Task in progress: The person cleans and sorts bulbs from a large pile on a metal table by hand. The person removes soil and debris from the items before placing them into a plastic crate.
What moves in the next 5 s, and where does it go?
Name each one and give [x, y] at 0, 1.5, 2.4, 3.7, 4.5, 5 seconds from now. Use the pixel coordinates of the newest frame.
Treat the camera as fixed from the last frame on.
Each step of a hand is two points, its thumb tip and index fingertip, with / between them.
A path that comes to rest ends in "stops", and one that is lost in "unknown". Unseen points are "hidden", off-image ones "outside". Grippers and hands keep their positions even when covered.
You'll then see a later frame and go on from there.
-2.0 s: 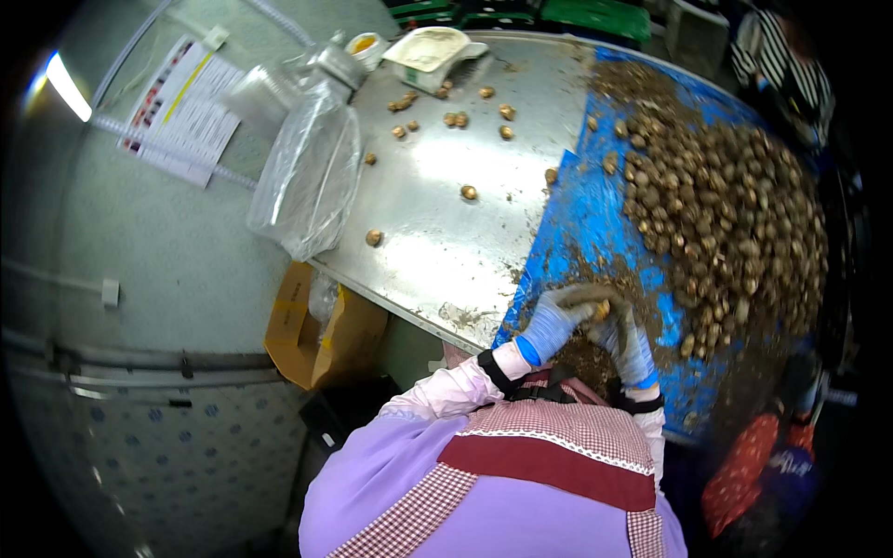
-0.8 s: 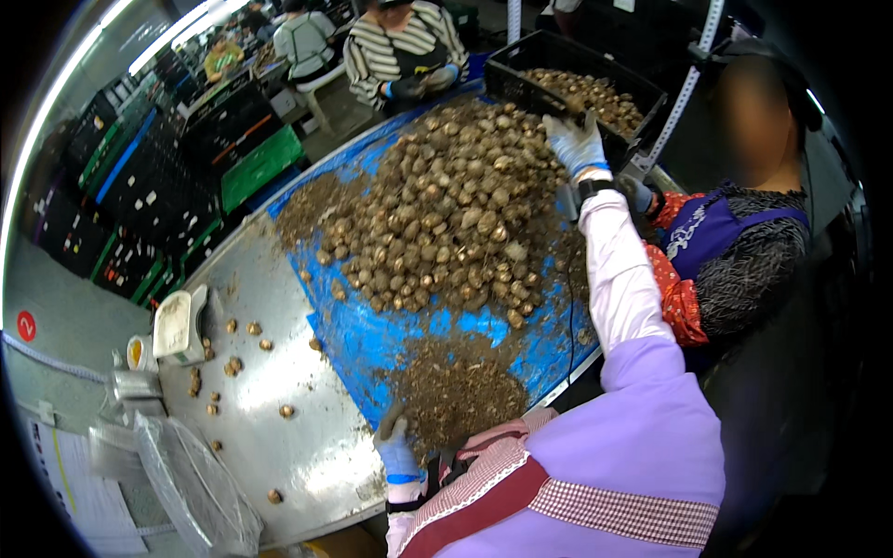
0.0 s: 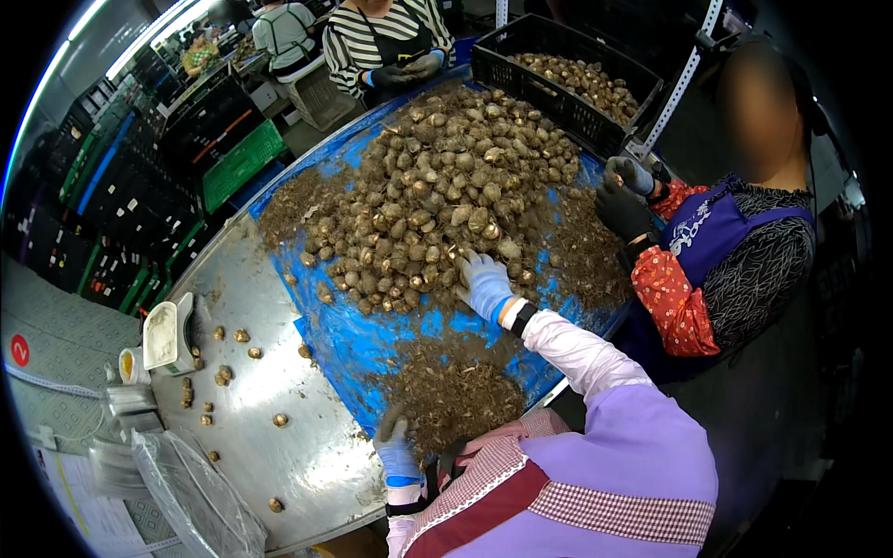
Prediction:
oblong brown bulb with pale tip: hidden hidden [385, 217] [449, 417] hidden hidden
left hand: [403, 418]/[399, 407] [453, 399]/[423, 372] [424, 361]/[397, 342] [448, 421]/[446, 407] [393, 409]/[384, 397] [452, 387]/[429, 364]
right hand: [459, 287]/[461, 259] [559, 90]/[564, 90] [386, 234]/[381, 206] [453, 398]/[432, 392] [506, 323]/[508, 308] [465, 351]/[455, 341]

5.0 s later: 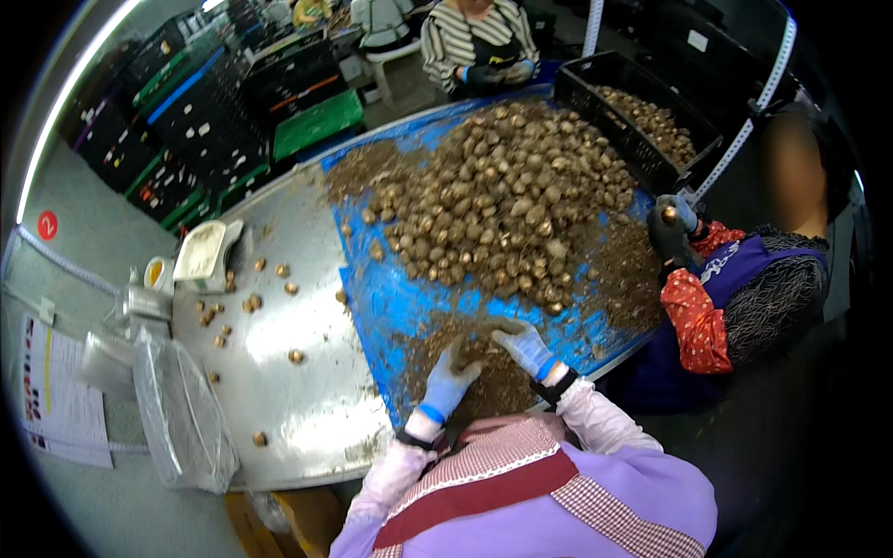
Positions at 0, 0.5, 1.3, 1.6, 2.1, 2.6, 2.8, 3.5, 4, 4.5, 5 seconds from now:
oblong brown bulb with pale tip: hidden hidden [413, 361] [444, 368] [463, 381] [449, 373] [454, 374] [443, 378] [441, 364] [447, 366] [434, 360]
left hand: [473, 365]/[457, 339] [411, 375]/[407, 362] [418, 367]/[413, 356] [448, 383]/[436, 363] [467, 390]/[457, 366] [448, 380]/[447, 366] [455, 388]/[449, 368] [458, 387]/[443, 369] [436, 376]/[448, 363] [436, 380]/[455, 378] [428, 372]/[436, 359]
right hand: [494, 333]/[487, 323] [480, 346]/[475, 338] [450, 354]/[444, 338] [434, 373]/[431, 367] [462, 345]/[455, 365] [456, 361]/[446, 355] [461, 355]/[448, 355] [450, 374]/[447, 369] [460, 356]/[445, 350] [459, 369]/[440, 352] [457, 368]/[452, 353]

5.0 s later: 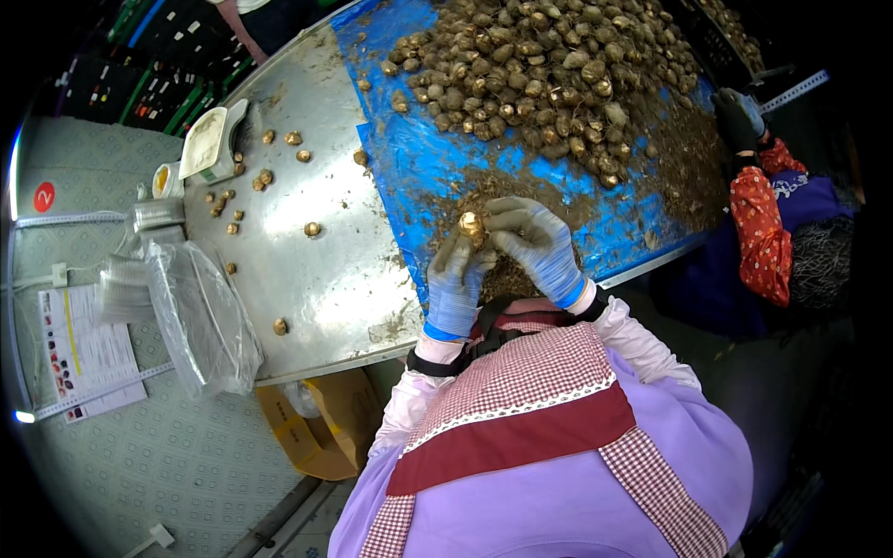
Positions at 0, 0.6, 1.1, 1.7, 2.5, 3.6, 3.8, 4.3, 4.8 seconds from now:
oblong brown bulb with pale tip: [470, 225] [476, 228] [446, 222] [481, 221] [465, 243] [530, 258] [453, 233] [482, 233] [503, 234]
left hand: [463, 240]/[472, 224] [475, 242]/[471, 225] [444, 236]/[448, 221] [478, 253]/[456, 220] [445, 234]/[452, 226] [530, 269]/[531, 251] [426, 225]/[474, 246] [450, 232]/[490, 228] [510, 249]/[501, 234]
right hand: [498, 237]/[493, 217] [494, 232]/[490, 217] [494, 265]/[488, 257] [481, 235]/[477, 231] [486, 241]/[491, 244] [518, 195]/[509, 214] [533, 187]/[501, 197] [478, 244]/[469, 225] [507, 198]/[492, 219]

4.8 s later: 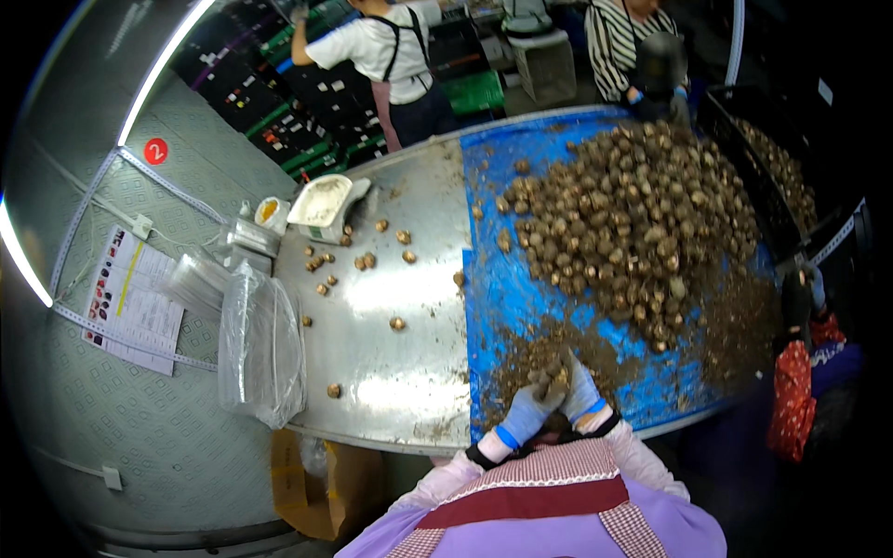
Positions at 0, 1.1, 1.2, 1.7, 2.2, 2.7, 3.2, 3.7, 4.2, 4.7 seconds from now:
oblong brown bulb with pale tip: [558, 378] [540, 365] [524, 355] [450, 307] [373, 269] stops
round soil-covered bulb: hidden hidden hidden hidden [609, 313] [603, 316] [599, 325] [555, 369] [539, 389] [540, 370]
left hand: [560, 392]/[556, 377] [538, 373]/[548, 391] [542, 372]/[550, 395] [452, 314]/[472, 312] [512, 359]/[527, 360] [515, 373]/[530, 372] [520, 378]/[531, 373] [550, 372]/[548, 361] [541, 380]/[553, 373] [548, 381]/[538, 356]
right hand: [570, 348]/[553, 363] [548, 370]/[545, 345] [553, 369]/[552, 343] [603, 349]/[605, 335] [607, 329]/[623, 309] [611, 323]/[622, 315] [601, 333]/[610, 323] [563, 363]/[557, 362] [548, 379]/[549, 374] [559, 357]/[547, 357]

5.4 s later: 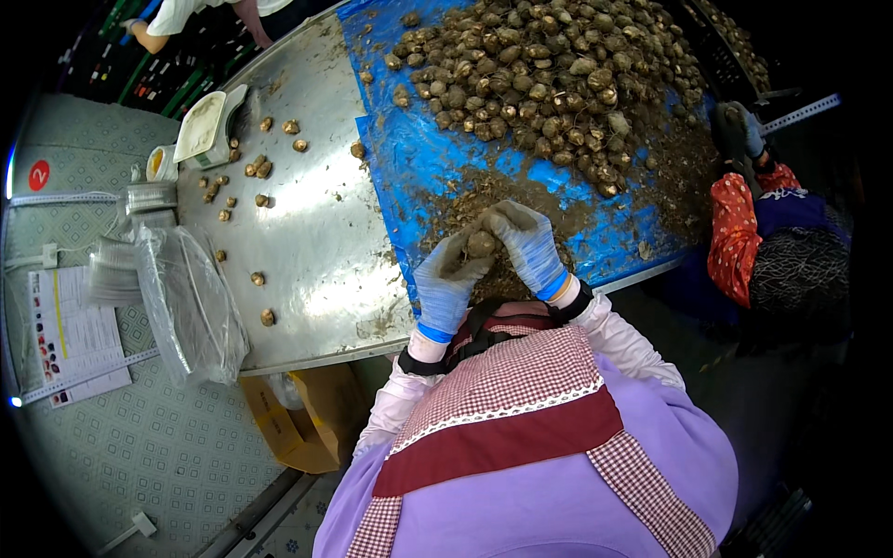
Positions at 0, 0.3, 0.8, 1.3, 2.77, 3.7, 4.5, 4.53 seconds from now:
round soil-covered bulb: [480, 244] [464, 235] [462, 230] [485, 239] [463, 230] [469, 235] [459, 237] [458, 238]
left hand: [490, 260]/[472, 228] [463, 249]/[461, 228] [431, 238]/[455, 248] [479, 255]/[483, 249] [433, 236]/[463, 247] [439, 237]/[476, 249] [428, 235]/[471, 246] [427, 236]/[471, 247]
right hand: [489, 218]/[485, 219] [483, 222]/[480, 221] [473, 229]/[465, 216] [496, 204]/[465, 229] [478, 239]/[491, 241] [476, 211]/[462, 226] [471, 241]/[479, 229] [472, 242]/[482, 230]

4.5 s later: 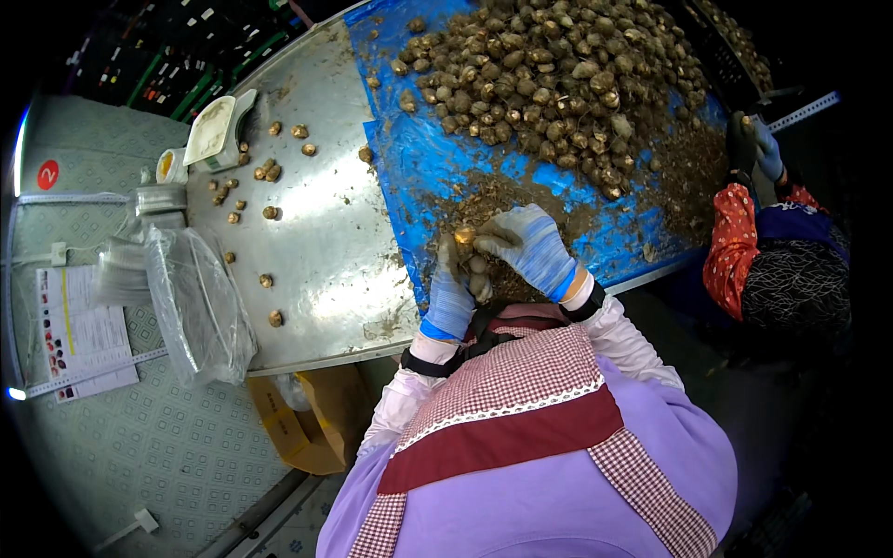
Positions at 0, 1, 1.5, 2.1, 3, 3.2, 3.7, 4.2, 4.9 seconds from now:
round soil-covered bulb: [465, 239] [466, 233] [475, 232] [470, 243] [466, 255] [464, 262] [465, 240] hidden hidden
left hand: [434, 237]/[477, 248] [469, 247]/[475, 246] [473, 256]/[459, 236] [478, 260]/[465, 229] [485, 266]/[464, 239] [493, 260]/[465, 250] [438, 231]/[453, 248] [438, 241]/[453, 246] [464, 252]/[449, 269]
right hand: [478, 242]/[487, 231] [494, 238]/[487, 236] [488, 238]/[476, 230] [493, 231]/[480, 231] [481, 229]/[470, 259] [469, 246]/[462, 245] [448, 248]/[481, 249] [449, 259]/[447, 253] [458, 292]/[468, 292]

